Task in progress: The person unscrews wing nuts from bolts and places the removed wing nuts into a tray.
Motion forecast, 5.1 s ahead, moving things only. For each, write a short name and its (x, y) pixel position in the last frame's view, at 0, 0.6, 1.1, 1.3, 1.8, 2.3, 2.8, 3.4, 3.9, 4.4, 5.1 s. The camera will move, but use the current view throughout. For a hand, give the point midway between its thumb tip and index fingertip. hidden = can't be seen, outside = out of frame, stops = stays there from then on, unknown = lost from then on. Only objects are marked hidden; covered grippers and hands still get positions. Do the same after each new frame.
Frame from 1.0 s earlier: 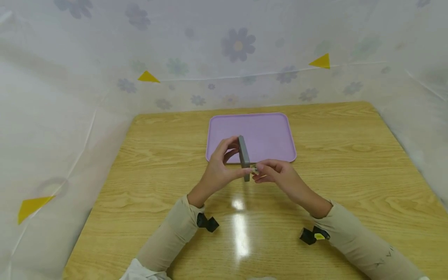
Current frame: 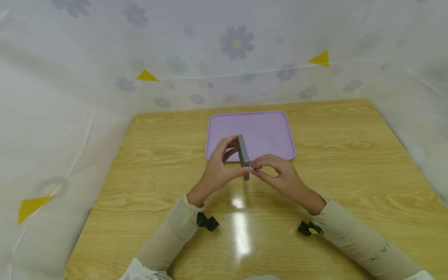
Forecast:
right hand: (256, 172) (264, 162) (256, 167) (256, 169) (257, 170) (265, 163) (258, 167) (256, 169) (262, 164) (260, 167) (256, 169)

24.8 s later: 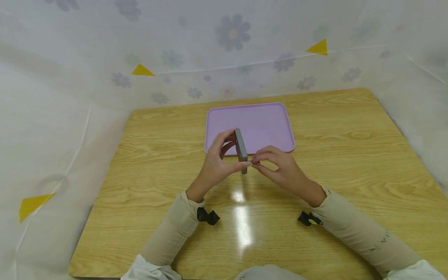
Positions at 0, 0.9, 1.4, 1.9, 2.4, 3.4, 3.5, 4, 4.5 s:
right hand: (256, 166) (266, 154) (259, 162) (258, 165) (259, 160) (258, 160) (258, 160) (258, 162) (259, 159)

